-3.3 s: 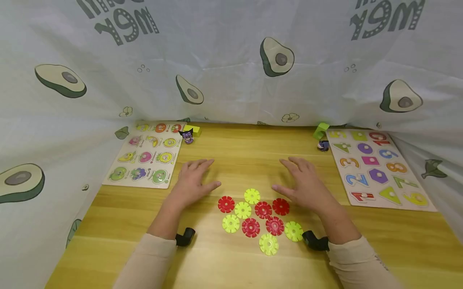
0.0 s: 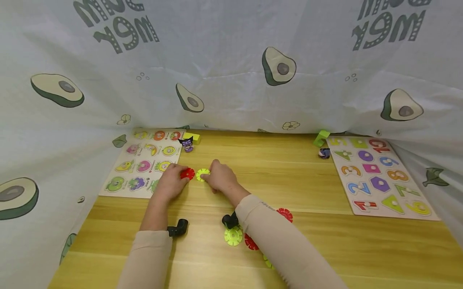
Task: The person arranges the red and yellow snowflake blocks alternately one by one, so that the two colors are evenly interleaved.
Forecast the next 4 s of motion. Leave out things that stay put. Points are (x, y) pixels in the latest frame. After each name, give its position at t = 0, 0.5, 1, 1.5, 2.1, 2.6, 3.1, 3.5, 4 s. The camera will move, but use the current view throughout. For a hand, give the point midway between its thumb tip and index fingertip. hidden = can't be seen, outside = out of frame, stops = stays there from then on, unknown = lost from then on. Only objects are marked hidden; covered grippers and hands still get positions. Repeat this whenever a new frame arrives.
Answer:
red snowflake block: (251, 242) (251, 242) (251, 242) (254, 239) (254, 243) (228, 186) (215, 172) stops
left hand: (195, 173) (197, 170) (208, 171) (210, 172) (209, 171) (209, 171) (209, 171) (210, 170) (228, 173)
right hand: (214, 175) (214, 176) (234, 204) (259, 248) (261, 244) (237, 184) (228, 171) (230, 176) (238, 232)

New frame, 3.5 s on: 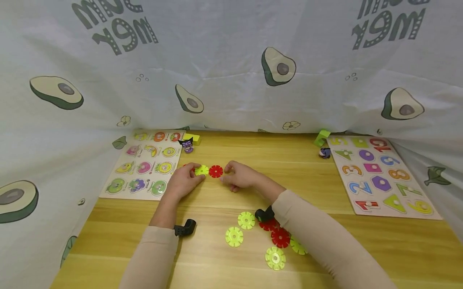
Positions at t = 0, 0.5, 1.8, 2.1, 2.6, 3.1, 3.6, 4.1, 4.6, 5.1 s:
yellow snowflake block: (234, 236) (234, 236) (238, 181) (231, 172) stops
red snowflake block: (268, 222) (268, 222) (268, 222) (268, 222) (268, 222) (267, 221) (270, 220) (254, 183) (245, 174) (244, 172)
left hand: (211, 171) (228, 174) (228, 173) (227, 173) (231, 173) (242, 173) stops
right hand: (230, 177) (239, 233) (246, 178) (242, 169) (251, 174) (273, 220) (276, 221) (265, 182) (257, 173) (254, 189)

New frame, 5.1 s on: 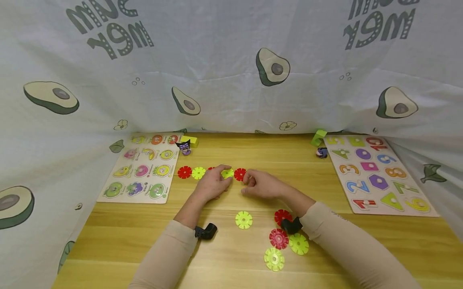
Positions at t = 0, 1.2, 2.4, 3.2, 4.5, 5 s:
yellow snowflake block: (244, 219) (249, 216) (255, 175) stops
red snowflake block: (279, 238) (279, 238) (279, 238) (279, 238) (278, 215) (272, 176)
left hand: (241, 175) (253, 176) (253, 176) (267, 178) stops
right hand: (252, 190) (257, 213) (264, 174) (286, 209) (288, 214) (284, 175)

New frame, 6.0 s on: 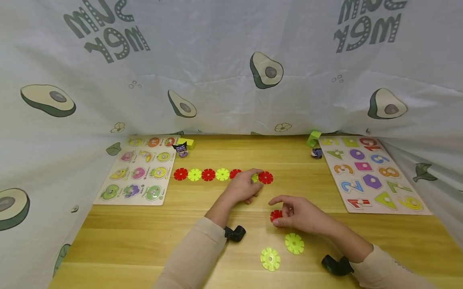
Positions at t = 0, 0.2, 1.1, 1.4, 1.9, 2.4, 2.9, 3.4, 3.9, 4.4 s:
yellow snowflake block: (270, 258) (270, 258) (271, 259) (271, 236) (285, 183) (279, 177) stops
red snowflake block: (278, 218) (278, 218) (278, 218) (278, 218) (278, 218) (278, 218) (278, 218) (280, 217) (288, 206) (296, 177)
left hand: (273, 179) (278, 179) (278, 180) (278, 180) (277, 180) (278, 180) (283, 180) (293, 178) stops
right hand: (280, 216) (280, 243) (277, 265) (281, 235) (297, 180) (293, 175) (287, 205) (287, 219) (295, 201) (308, 174)

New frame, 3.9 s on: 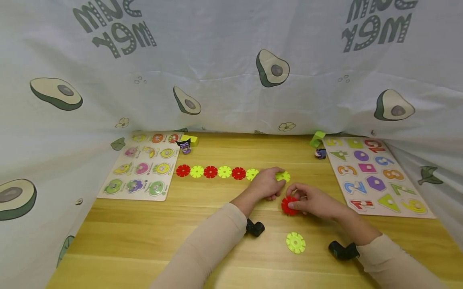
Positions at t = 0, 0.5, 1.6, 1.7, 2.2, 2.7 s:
red snowflake block: (291, 206) (300, 176) stops
yellow snowflake block: (296, 242) (296, 242) (296, 242) (296, 243) (299, 238) (318, 180)
left hand: (295, 177) (296, 178) (309, 179) stops
right hand: (298, 201) (311, 174) (302, 235) (302, 237) (311, 236) (331, 180)

